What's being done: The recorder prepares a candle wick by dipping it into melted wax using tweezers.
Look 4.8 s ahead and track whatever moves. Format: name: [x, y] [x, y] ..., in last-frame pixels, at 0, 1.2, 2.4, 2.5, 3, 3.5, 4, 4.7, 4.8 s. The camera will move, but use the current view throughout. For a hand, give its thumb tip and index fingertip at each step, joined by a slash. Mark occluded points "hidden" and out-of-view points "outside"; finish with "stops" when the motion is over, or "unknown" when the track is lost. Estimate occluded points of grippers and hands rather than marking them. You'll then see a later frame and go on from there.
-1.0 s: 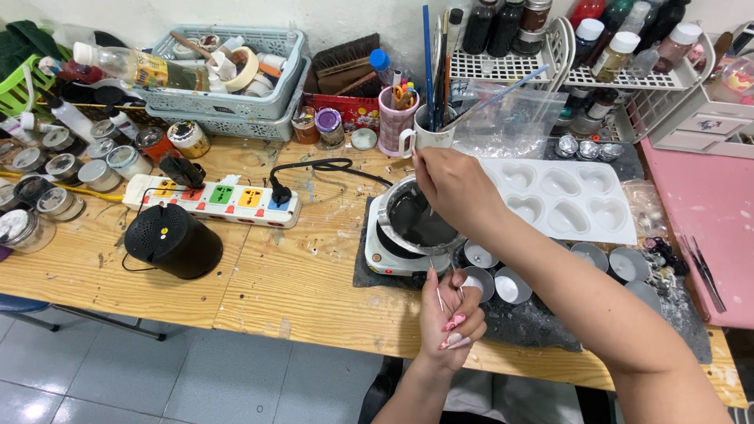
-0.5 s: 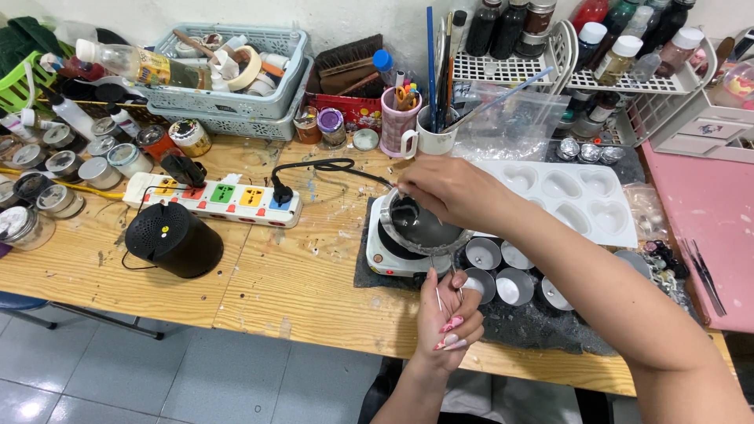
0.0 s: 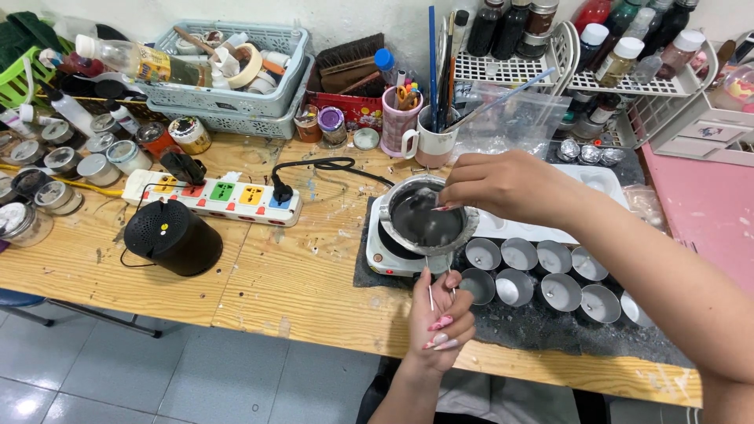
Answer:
small metal spoon: [431, 201] [454, 195] [401, 204] [407, 196] [447, 224] [416, 227] [434, 190] [423, 241] [432, 246]
left hand: [425, 267]/[449, 285] [420, 260]/[445, 277] [429, 262]/[455, 275] [426, 261]/[451, 276] [429, 266]/[457, 278] [433, 266]/[468, 279] [431, 268]/[460, 281] stops
right hand: [461, 206]/[446, 199] [453, 187]/[462, 182] [410, 198]/[406, 190] [431, 196]/[421, 188] [464, 233]/[465, 222] [420, 232]/[435, 231] [452, 177]/[459, 175] [447, 254]/[441, 246] [464, 260]/[450, 250]

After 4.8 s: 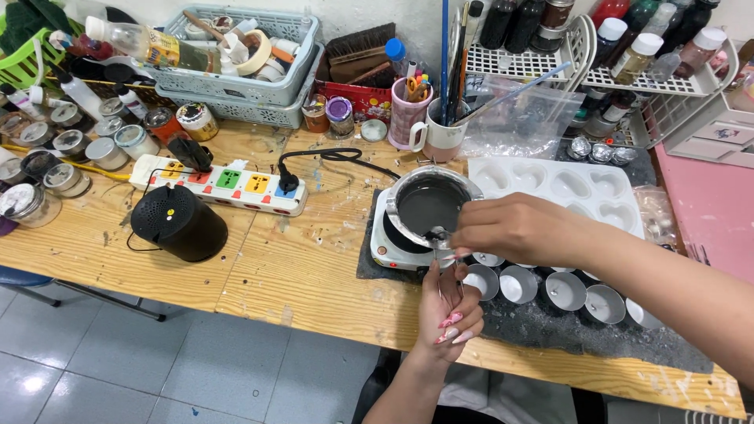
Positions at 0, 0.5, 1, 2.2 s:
small metal spoon: [441, 238] [444, 221] [433, 179] [413, 197]
left hand: [433, 260]/[463, 275] [425, 254]/[450, 271] [374, 243]/[383, 236] [361, 240]/[376, 232]
right hand: [472, 254]/[459, 243] [470, 234]/[459, 223] [452, 181]/[448, 169] [428, 197]/[422, 186]

